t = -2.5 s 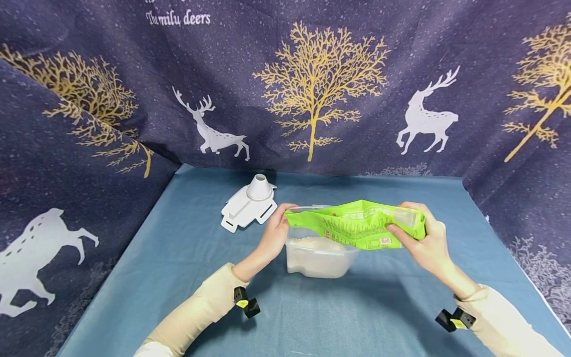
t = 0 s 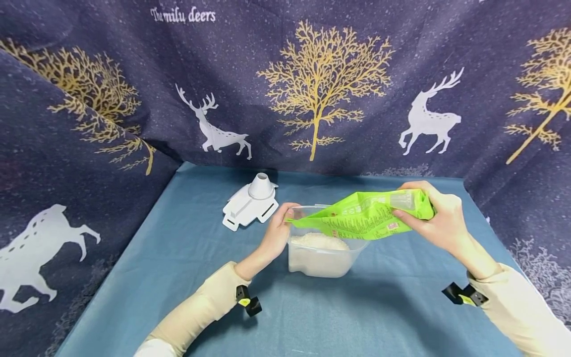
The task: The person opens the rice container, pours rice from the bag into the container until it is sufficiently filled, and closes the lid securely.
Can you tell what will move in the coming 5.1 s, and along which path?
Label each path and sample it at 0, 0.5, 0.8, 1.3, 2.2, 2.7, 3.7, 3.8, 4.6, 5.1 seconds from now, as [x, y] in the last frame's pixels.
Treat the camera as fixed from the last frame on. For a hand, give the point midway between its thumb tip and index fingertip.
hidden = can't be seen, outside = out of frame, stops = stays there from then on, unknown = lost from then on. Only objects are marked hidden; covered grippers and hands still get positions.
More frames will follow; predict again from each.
green rice bag: [366, 215] [369, 214] [369, 212] [368, 204] [359, 207] [362, 206] [360, 222] [361, 220] [364, 203] [359, 207]
right hand: [400, 199] [402, 198] [401, 196] [402, 183] [394, 180] [402, 182] [395, 203] [395, 200] [413, 183] [404, 191]

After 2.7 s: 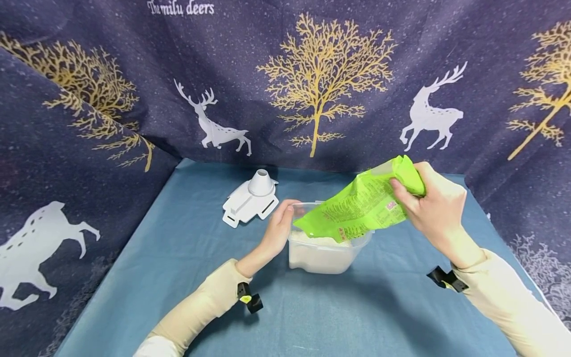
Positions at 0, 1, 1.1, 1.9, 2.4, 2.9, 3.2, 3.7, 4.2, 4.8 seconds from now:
green rice bag: [363, 203] [361, 219] [362, 217] [365, 200] [360, 204] [364, 196] [369, 196] [366, 197] [364, 211] [359, 214]
right hand: [405, 179] [397, 200] [397, 197] [414, 180] [406, 188] [417, 176] [418, 174] [401, 175] [395, 192] [359, 204]

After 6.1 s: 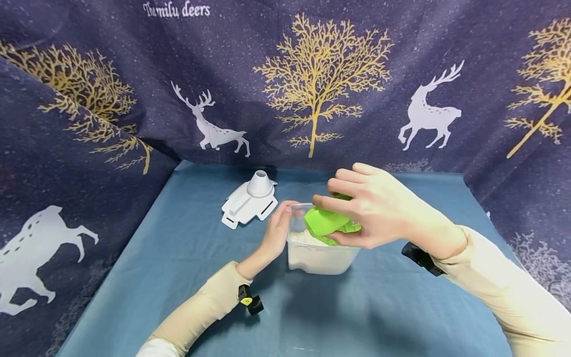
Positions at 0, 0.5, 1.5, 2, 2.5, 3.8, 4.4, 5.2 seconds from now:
green rice bag: [328, 222] [355, 205] [373, 195] [382, 188] [386, 188] [390, 212] stops
right hand: [322, 216] [375, 169] [396, 206] [395, 209] [397, 214] [399, 232] [375, 251] [376, 313]

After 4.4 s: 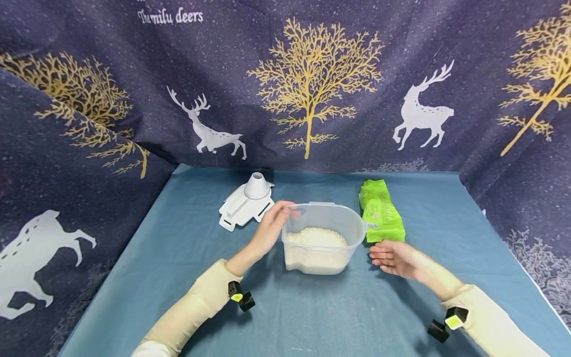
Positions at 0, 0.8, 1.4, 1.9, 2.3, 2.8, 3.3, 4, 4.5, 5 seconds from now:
left hand: [292, 208] [292, 208] [292, 208] [292, 208] [292, 208] [292, 209] [291, 208] [240, 186] [240, 194] [244, 197]
right hand: [370, 251] [372, 311] [368, 313] [367, 304] [370, 301] [372, 296] [354, 230] [352, 209] stops

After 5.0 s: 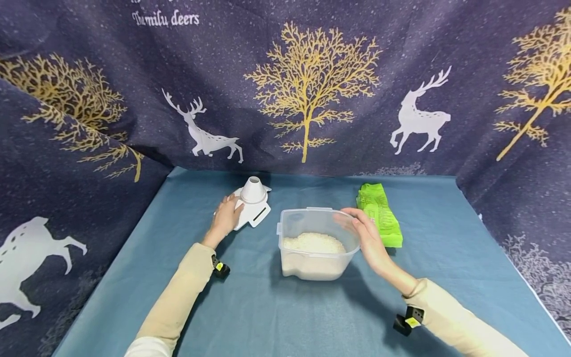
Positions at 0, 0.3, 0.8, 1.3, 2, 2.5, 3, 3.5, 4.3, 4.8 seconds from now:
white lid with spout: [250, 205] [248, 203] [249, 199] [259, 197] [284, 204] [315, 227] [321, 235] [326, 238] stops
left hand: [240, 201] [238, 199] [239, 194] [246, 189] [266, 198] [298, 221] [311, 225] [314, 228] [304, 214] [290, 212]
right hand: [347, 215] [347, 215] [347, 215] [347, 215] [350, 211] [354, 202] [358, 217] [361, 222] [364, 228] [350, 221]

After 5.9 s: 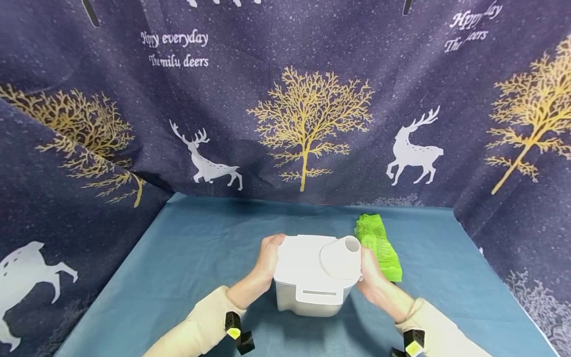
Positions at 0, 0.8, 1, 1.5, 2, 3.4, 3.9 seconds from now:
left hand: [288, 243] [291, 242] [291, 243] [294, 244] [285, 246] [283, 258] [294, 264]

